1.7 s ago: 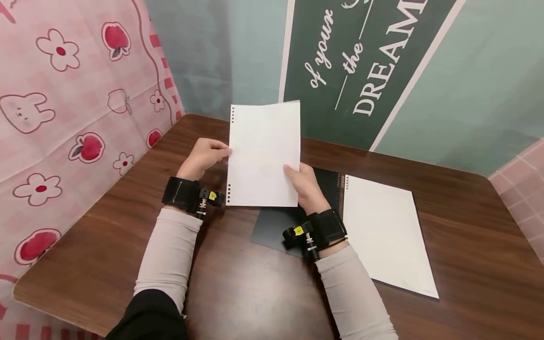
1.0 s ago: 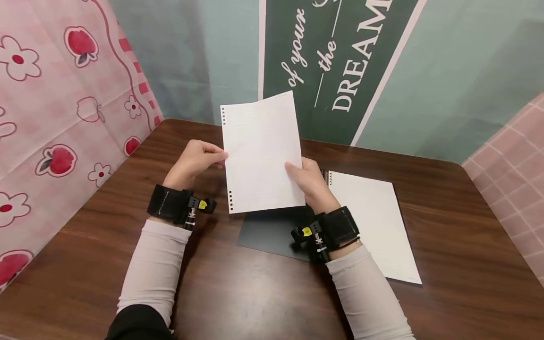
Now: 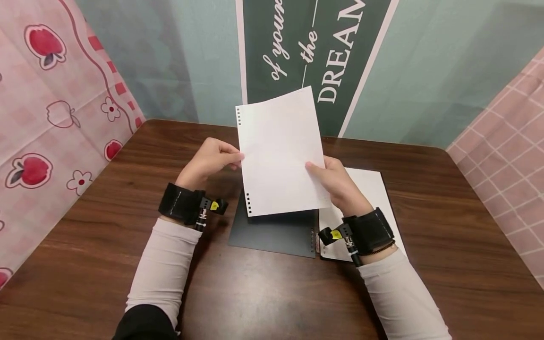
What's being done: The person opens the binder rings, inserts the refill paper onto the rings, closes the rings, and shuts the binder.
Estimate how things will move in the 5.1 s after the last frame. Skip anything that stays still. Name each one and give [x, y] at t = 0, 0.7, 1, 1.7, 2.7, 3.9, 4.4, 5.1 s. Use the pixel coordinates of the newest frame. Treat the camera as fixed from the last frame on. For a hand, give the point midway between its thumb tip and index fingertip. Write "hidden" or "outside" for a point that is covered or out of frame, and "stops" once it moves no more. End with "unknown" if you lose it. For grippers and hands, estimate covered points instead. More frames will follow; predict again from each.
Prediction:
white punched refill paper: [282, 154] [308, 162] [325, 165] [352, 179] [370, 191] [369, 199] [369, 200] [366, 204]
left hand: [246, 158] [271, 163] [287, 167] [310, 177] [329, 188] [331, 195] [330, 197] [328, 202]
right hand: [312, 162] [338, 172] [356, 179] [383, 192] [405, 206] [404, 211] [402, 211] [399, 213]

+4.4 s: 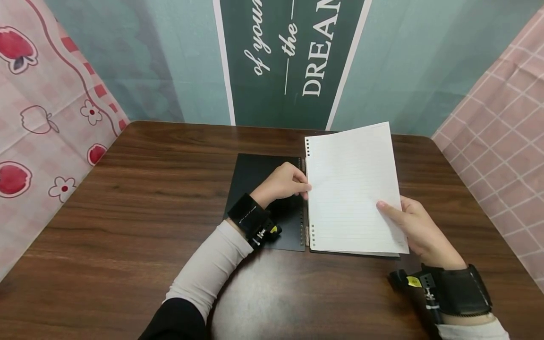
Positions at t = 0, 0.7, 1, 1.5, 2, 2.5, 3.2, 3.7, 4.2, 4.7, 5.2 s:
white punched refill paper: [354, 192] [351, 195] [350, 196] [349, 198] [349, 200] [347, 201] [347, 204] stops
left hand: [316, 190] [315, 196] [315, 196] [316, 196] [315, 197] [313, 184] [317, 165] [319, 168] [318, 168] [318, 167] [310, 165]
right hand: [387, 200] [384, 203] [383, 204] [382, 206] [381, 206] [380, 207] [388, 204] [389, 204] [377, 211] [371, 221] [367, 209]

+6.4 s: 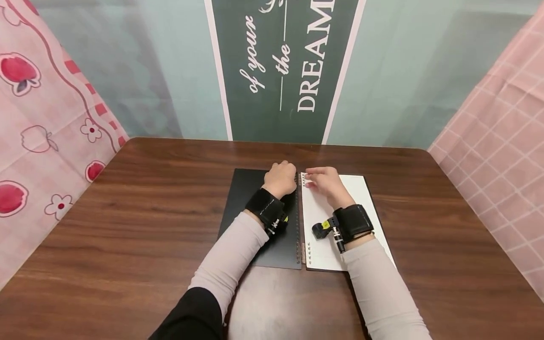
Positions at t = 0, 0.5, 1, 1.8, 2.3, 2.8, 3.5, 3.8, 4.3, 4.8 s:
right hand: [314, 173] [310, 172] [308, 175] [308, 174] [308, 174] [309, 175] [309, 183] stops

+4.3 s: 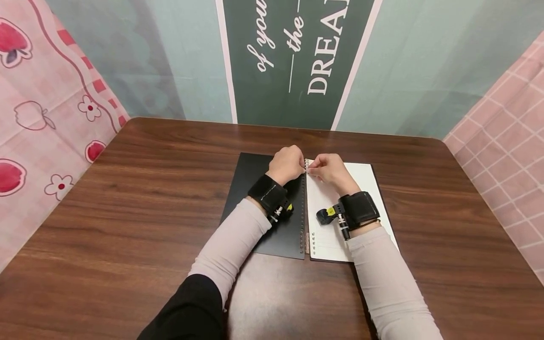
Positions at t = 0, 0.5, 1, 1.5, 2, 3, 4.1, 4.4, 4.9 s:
left hand: [310, 170] [309, 171] [300, 181] [301, 228] [305, 249] [311, 246] [302, 233] [304, 234] [305, 254]
right hand: [316, 171] [317, 171] [329, 182] [334, 221] [329, 247] [324, 244] [323, 237] [323, 237] [332, 253]

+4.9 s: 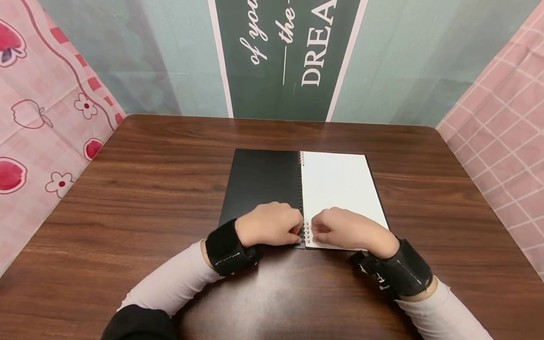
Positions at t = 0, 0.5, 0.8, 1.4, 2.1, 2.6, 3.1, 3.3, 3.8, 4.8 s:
left hand: [300, 242] [303, 244] [304, 243] [303, 243] [286, 241] [249, 235] [237, 231] stops
right hand: [326, 240] [320, 247] [320, 246] [318, 246] [325, 237] [362, 179] [368, 177] [364, 180] [365, 188] [364, 190]

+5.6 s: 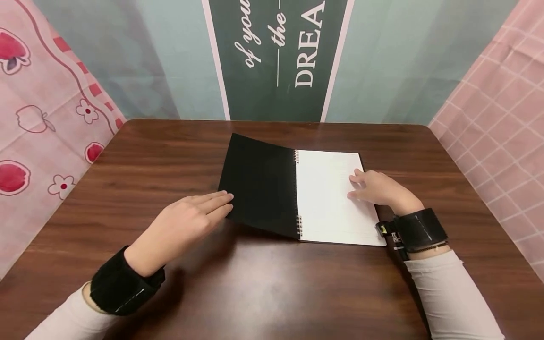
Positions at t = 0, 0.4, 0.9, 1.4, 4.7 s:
black ring binder cover: [261, 187] [264, 183] [271, 174] [283, 166] hidden
left hand: [224, 214] [231, 206] [250, 194] [280, 184] unknown

